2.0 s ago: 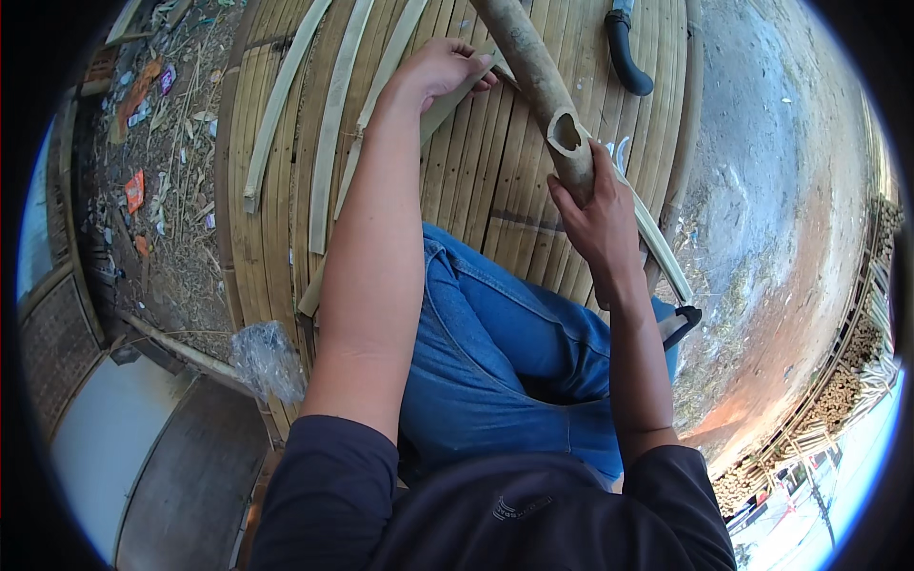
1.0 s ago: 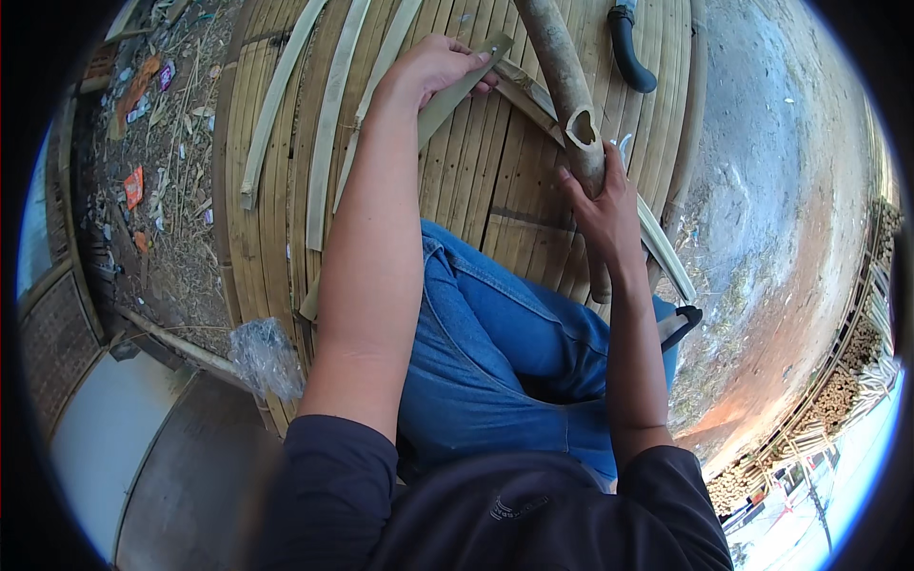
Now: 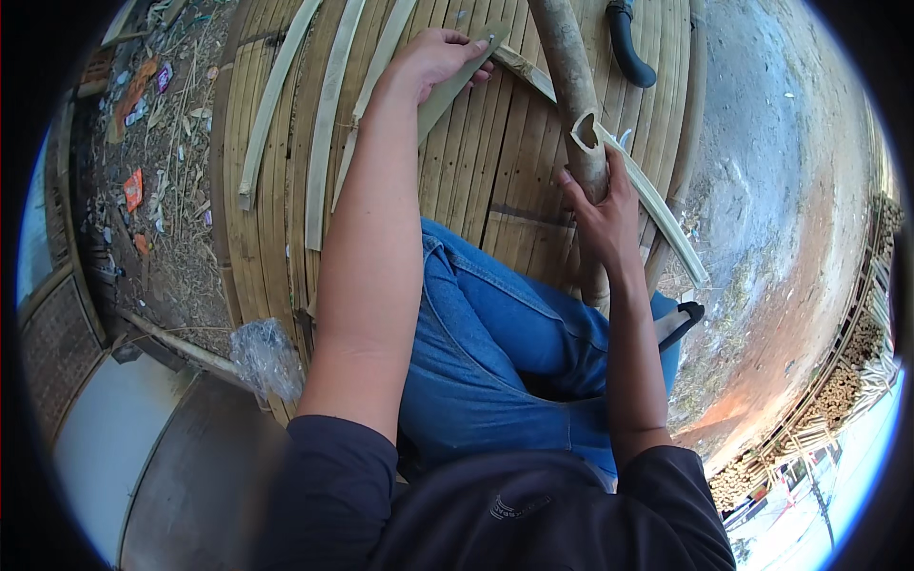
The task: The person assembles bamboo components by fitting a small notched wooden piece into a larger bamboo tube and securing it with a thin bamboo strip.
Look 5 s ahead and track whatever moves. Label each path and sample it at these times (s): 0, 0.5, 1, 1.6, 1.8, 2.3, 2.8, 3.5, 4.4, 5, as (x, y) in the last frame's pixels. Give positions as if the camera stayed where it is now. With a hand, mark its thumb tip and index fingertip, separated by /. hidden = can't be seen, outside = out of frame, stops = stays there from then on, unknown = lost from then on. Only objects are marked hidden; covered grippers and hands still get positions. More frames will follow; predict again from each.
thick notched bamboo tube: (586, 140) (582, 149) (599, 142) (578, 67) (573, 67) (567, 59) (556, 84) (587, 61) (624, 65) (621, 62)
flat tapered bamboo strip: (430, 114) (440, 105) (345, 234) (447, 98) (444, 97) (442, 105) (453, 101) (359, 219) (364, 219) (329, 292)
joined pair of bamboo strips: (617, 150) (609, 143) (624, 149) (559, 91) (557, 103) stops
left hand: (494, 45)/(483, 52) (499, 38)/(490, 48) (502, 34)/(493, 47) (505, 35)/(491, 46) (501, 38)/(484, 50) (500, 43)/(487, 58) (495, 50)/(486, 63) (499, 54)/(491, 66) (504, 60)/(497, 68) (509, 63)/(503, 71)
right hand: (562, 175)/(589, 149) (560, 185)/(587, 157) (575, 181)/(605, 153) (547, 71)/(564, 43) (545, 64)/(555, 42) (540, 60)/(564, 40) (545, 120)/(573, 79) (557, 91)/(603, 48) (581, 92)/(642, 42) (575, 87)/(638, 48)

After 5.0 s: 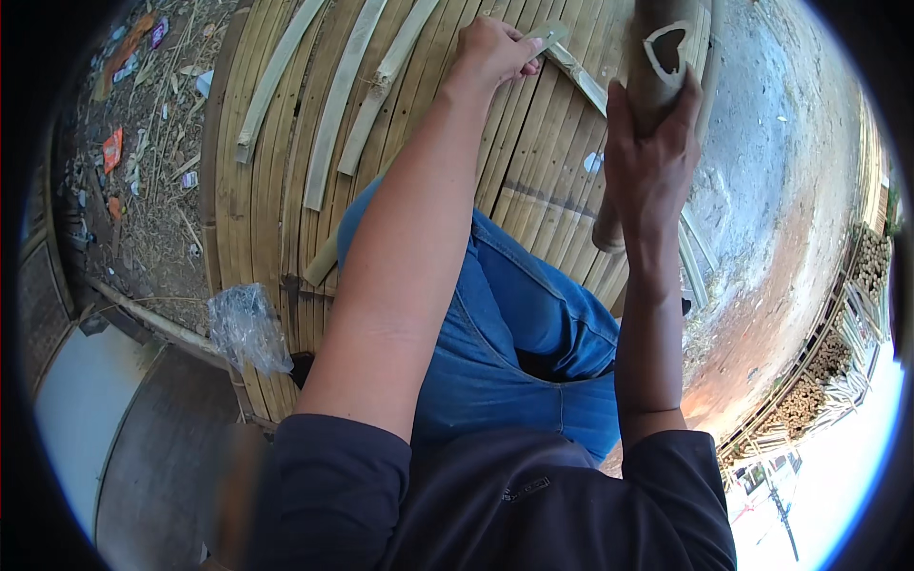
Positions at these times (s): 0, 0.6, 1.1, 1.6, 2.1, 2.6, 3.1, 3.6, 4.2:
thick notched bamboo tube: (658, 74) (693, 86) (604, 92) (595, 104) (658, 96) (674, 81) (640, 86) (620, 93) (673, 92)
flat tapered bamboo strip: (321, 261) (323, 263) (407, 165) (407, 167) (408, 165) (415, 159) (421, 163) stops
left hand: (535, 54)/(527, 61) (539, 51)/(530, 58) (549, 54)/(538, 60) (557, 54)/(542, 66) (555, 53)/(540, 70) (560, 53)/(550, 65) (568, 55)/(551, 70) (576, 56)/(560, 78) (557, 57)/(547, 74)
right hand: (614, 87)/(675, 65) (646, 89)/(702, 77) (582, 118)/(624, 93) (577, 121)/(614, 96) (617, 105)/(673, 90) (630, 89)/(680, 80) (602, 103)/(652, 94) (600, 120)/(638, 102) (624, 99)/(678, 86)

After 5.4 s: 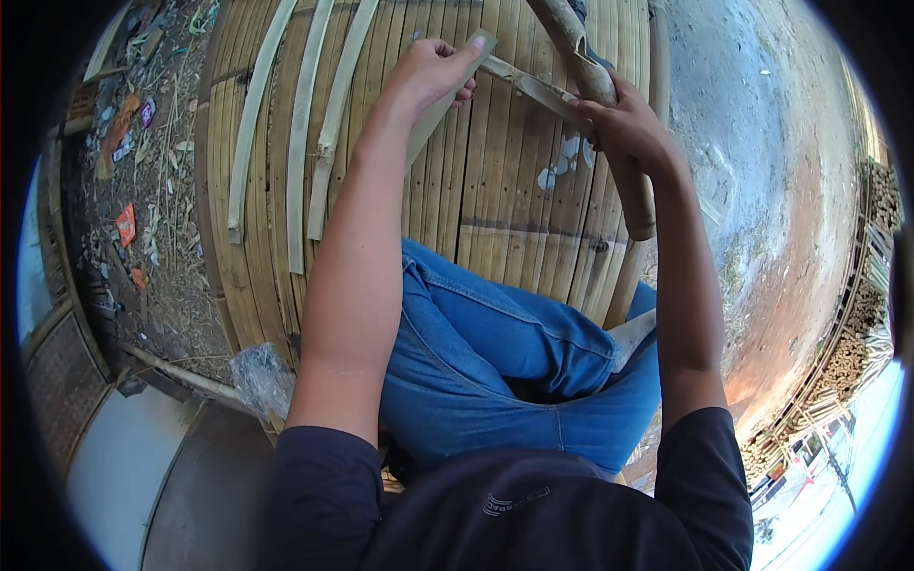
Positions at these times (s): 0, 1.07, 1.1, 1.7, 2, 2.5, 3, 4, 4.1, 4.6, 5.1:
thick notched bamboo tube: (594, 83) (544, 46) (539, 41) (690, 205) (740, 362) (750, 410) (715, 412) (708, 391) (708, 387) (695, 369) (684, 350)
flat tapered bamboo strip: (420, 137) (362, 108) (355, 96) (406, 439) (423, 554) (493, 532) (489, 563) (470, 525) (468, 523) (513, 489) (499, 462)
joined pair of bamboo strips: (566, 108) (537, 107) (531, 102) (630, 413) (622, 506) (655, 495) (628, 500) (615, 464) (614, 461) (608, 442) (608, 418)
left hand: (487, 45)/(468, 69) outside/(425, 8) outside/(421, 2) (514, 444)/(400, 408) (595, 548)/outside (609, 550)/(592, 559) (594, 555)/outside (574, 510)/(552, 517) (572, 507)/(550, 516) (573, 468)/(532, 484) (560, 438)/(532, 449)
right hand: (571, 105)/(581, 85) (526, 75)/(525, 58) (521, 67)/(519, 53) (642, 270)/(657, 186) (678, 394)/(711, 327) (690, 410)/(730, 381) (659, 420)/(705, 386) (641, 400)/(701, 370) (640, 398)/(700, 368) (634, 375)/(693, 350) (629, 362)/(683, 335)

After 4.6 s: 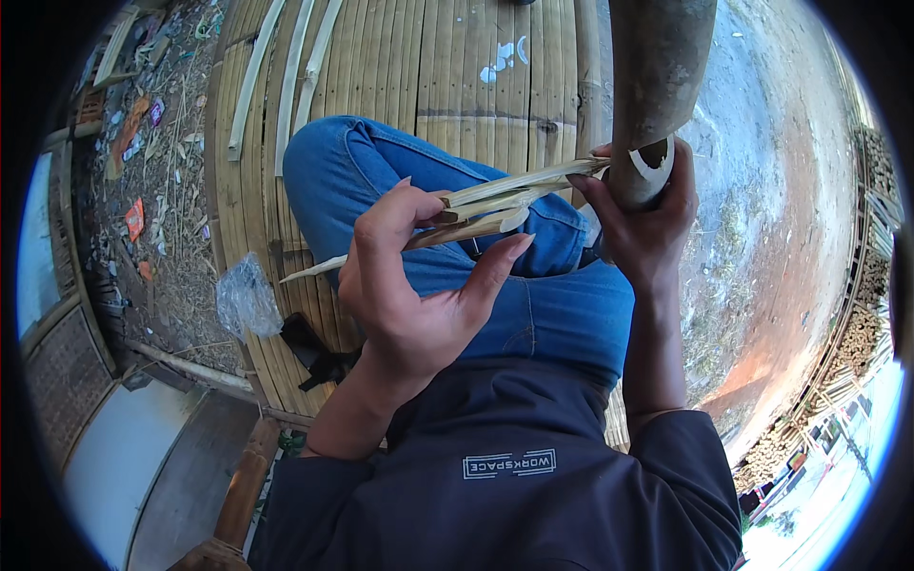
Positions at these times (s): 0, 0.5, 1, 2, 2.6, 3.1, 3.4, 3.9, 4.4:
thick notched bamboo tube: (643, 157) (621, 140) (603, 123) (566, 92) (546, 78) outside (476, 10) (466, 13) (464, 52)
flat tapered bamboo strip: (426, 238) (413, 215) (402, 209) (387, 153) (394, 120) (374, 10) (296, 179) (369, 78) (368, 80)
joined pair of bamboo strips: (536, 181) (532, 163) (520, 155) (514, 129) (508, 121) (451, 31) (458, 42) (450, 37) (490, 39)
left hand: (511, 242)/(434, 194) (490, 209)/(433, 162) (475, 206)/(430, 155) (439, 146)/(404, 106) (426, 109)/(396, 87) (389, 15)/(372, 7) (409, 37)/(395, 32) stops
right hand: (578, 176)/(630, 136) (569, 165)/(614, 125) unknown

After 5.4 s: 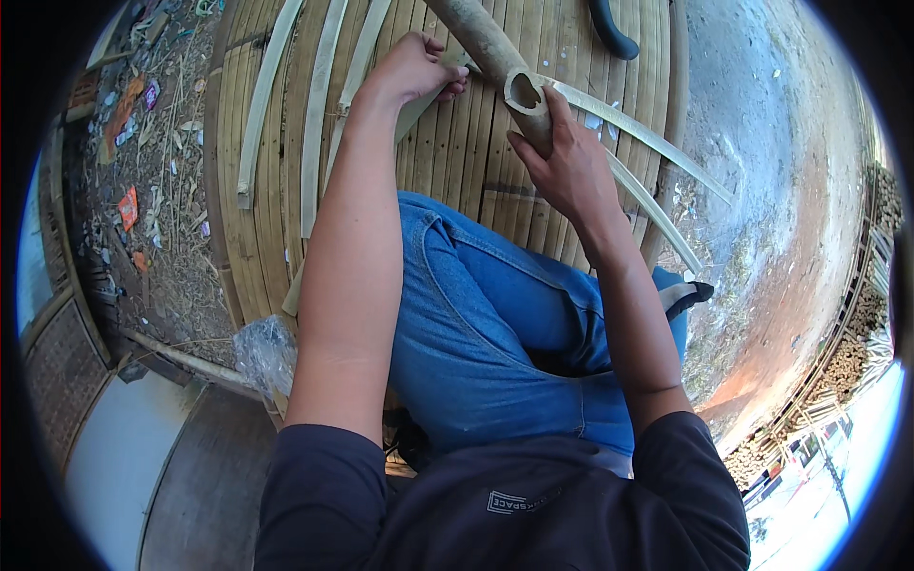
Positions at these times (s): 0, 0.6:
left hand: (465, 71)/(443, 52) (465, 66)/(453, 83)
right hand: (515, 133)/(546, 89) (529, 149)/(555, 100)

